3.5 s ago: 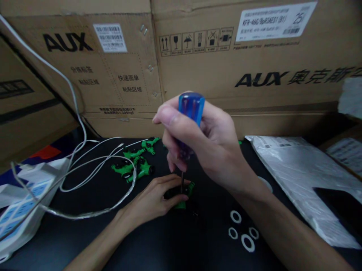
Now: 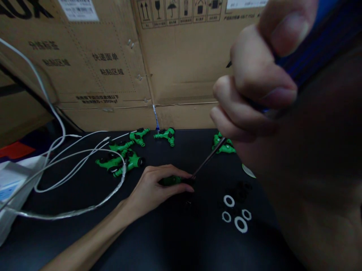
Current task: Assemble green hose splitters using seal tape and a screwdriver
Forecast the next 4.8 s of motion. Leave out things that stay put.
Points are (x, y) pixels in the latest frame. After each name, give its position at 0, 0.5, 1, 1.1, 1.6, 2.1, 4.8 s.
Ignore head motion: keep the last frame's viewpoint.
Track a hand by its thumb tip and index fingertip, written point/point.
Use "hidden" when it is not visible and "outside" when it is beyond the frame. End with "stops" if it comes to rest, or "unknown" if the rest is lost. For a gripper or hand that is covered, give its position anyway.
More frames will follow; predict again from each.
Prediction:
blue-handled screwdriver: hidden hidden (278, 89) (280, 84) (264, 74) hidden (297, 118)
left hand: (192, 190)/(192, 179) (189, 189)/(188, 179) (189, 189)/(186, 184) (189, 189)/(187, 183) (188, 185)/(185, 180) (191, 187)/(181, 187) (181, 165)/(186, 160)

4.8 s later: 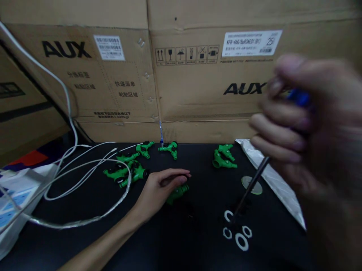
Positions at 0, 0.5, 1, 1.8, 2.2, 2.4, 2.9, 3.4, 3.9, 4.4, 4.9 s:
blue-handled screwdriver: (271, 147) (219, 222) (219, 228) (217, 234) (220, 236) (221, 238) (223, 241) (223, 243) (223, 245) (243, 208) (195, 139)
green Y-shaped hose splitter: (178, 192) (176, 194) (176, 195) (176, 193) (177, 194) (177, 196) (180, 200) (179, 203) (175, 199) (172, 195) (174, 189)
left hand: (185, 178)/(189, 173) (188, 180)/(180, 182) (192, 191)/(185, 183) (192, 195)/(193, 197) (195, 220)/(196, 192) (191, 210)/(197, 196) (194, 219)/(199, 203) (195, 226)/(198, 206) (188, 218)/(195, 202) (162, 185)/(177, 178) (167, 189)/(173, 183)
right hand: (243, 97)/(264, 121) (191, 185)/(196, 192) (191, 187)/(199, 193) (186, 200)/(197, 202) (190, 201)/(198, 203) (191, 203)/(199, 205) (192, 207)/(202, 209) (192, 209)/(202, 212) (190, 208)/(198, 212) (221, 147)/(219, 172) (228, 52)/(203, 128)

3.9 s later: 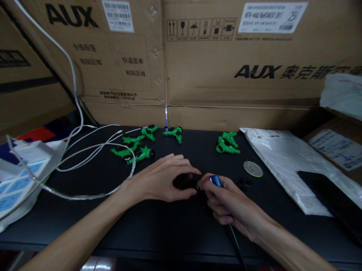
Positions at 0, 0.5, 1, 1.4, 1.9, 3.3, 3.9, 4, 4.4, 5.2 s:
blue-handled screwdriver: (225, 211) (250, 173) (214, 99) (203, 108) (201, 109) (180, 100) (179, 95) (176, 94) (168, 98) (170, 101)
green Y-shaped hose splitter: (181, 175) (177, 171) (179, 167) (183, 167) (184, 167) (185, 168) stops
left hand: (193, 190)/(200, 178) (168, 162)/(183, 156) (172, 167)/(178, 162) (177, 167)/(180, 163) (179, 168)/(182, 164) (179, 165)/(182, 164) stops
right hand: (195, 181)/(202, 186) (233, 119)/(229, 143) outside/(224, 85) (247, 22)/(209, 96) (234, 22)/(207, 95) (172, 37)/(176, 73) (173, 38)/(172, 72) (175, 37)/(159, 70) (170, 30)/(154, 72) (167, 50)/(157, 72)

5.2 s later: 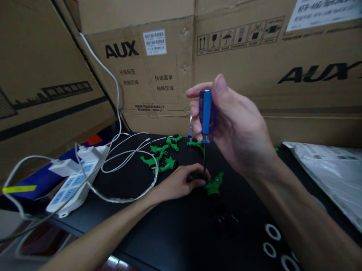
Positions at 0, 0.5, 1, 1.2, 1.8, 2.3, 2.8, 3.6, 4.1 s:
blue-handled screwdriver: (206, 129) (214, 132) (218, 130) (214, 129) (217, 129) (216, 127) (213, 129) (324, 173) (268, 238)
left hand: (206, 183)/(209, 180) (207, 183)/(209, 181) (207, 179)/(211, 178) (205, 173)/(212, 178) (206, 173)/(209, 178) (205, 173)/(208, 177) (207, 179)/(208, 171) (209, 184)/(213, 174) (224, 207)/(228, 200)
right hand: (207, 82)/(194, 100) (217, 74)/(206, 92) (214, 75)/(220, 94) (228, 68)/(201, 97) (213, 80)/(199, 97) (188, 107)/(196, 101) (192, 97)/(192, 107) (250, 132)/(262, 144) (218, 195)/(231, 211)

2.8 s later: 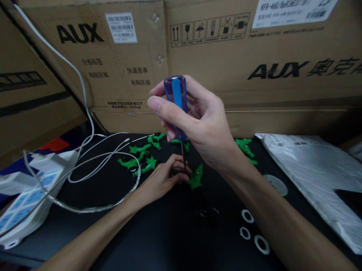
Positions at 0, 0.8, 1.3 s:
blue-handled screwdriver: (180, 123) (283, 161) (242, 225)
left hand: (188, 175)/(190, 167) (190, 180)/(193, 169) (205, 201)/(208, 194)
right hand: (146, 83)/(156, 99) (220, 124)/(231, 136) (197, 191)/(210, 205)

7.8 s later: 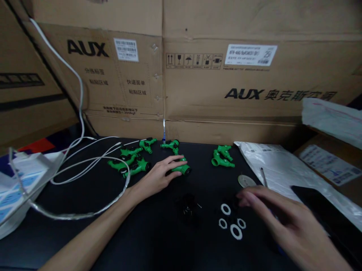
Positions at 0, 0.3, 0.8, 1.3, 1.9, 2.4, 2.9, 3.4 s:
green Y-shaped hose splitter: (181, 168) (179, 169) (184, 176) (190, 172) (196, 172) (198, 173) (190, 174) (195, 167)
left hand: (180, 173)/(188, 163) (182, 174)/(190, 162) (184, 183)/(192, 172) (186, 177)/(191, 163) (188, 179)/(185, 157) (187, 175)/(187, 170) (181, 178)/(185, 169) (179, 166)/(178, 167)
right hand: (245, 198)/(239, 199) (187, 166)/(191, 176) (190, 180)/(190, 180) (191, 181)/(187, 160) (194, 177)/(187, 171) (200, 177)/(191, 172) (198, 180)/(193, 178) (199, 175)/(198, 171)

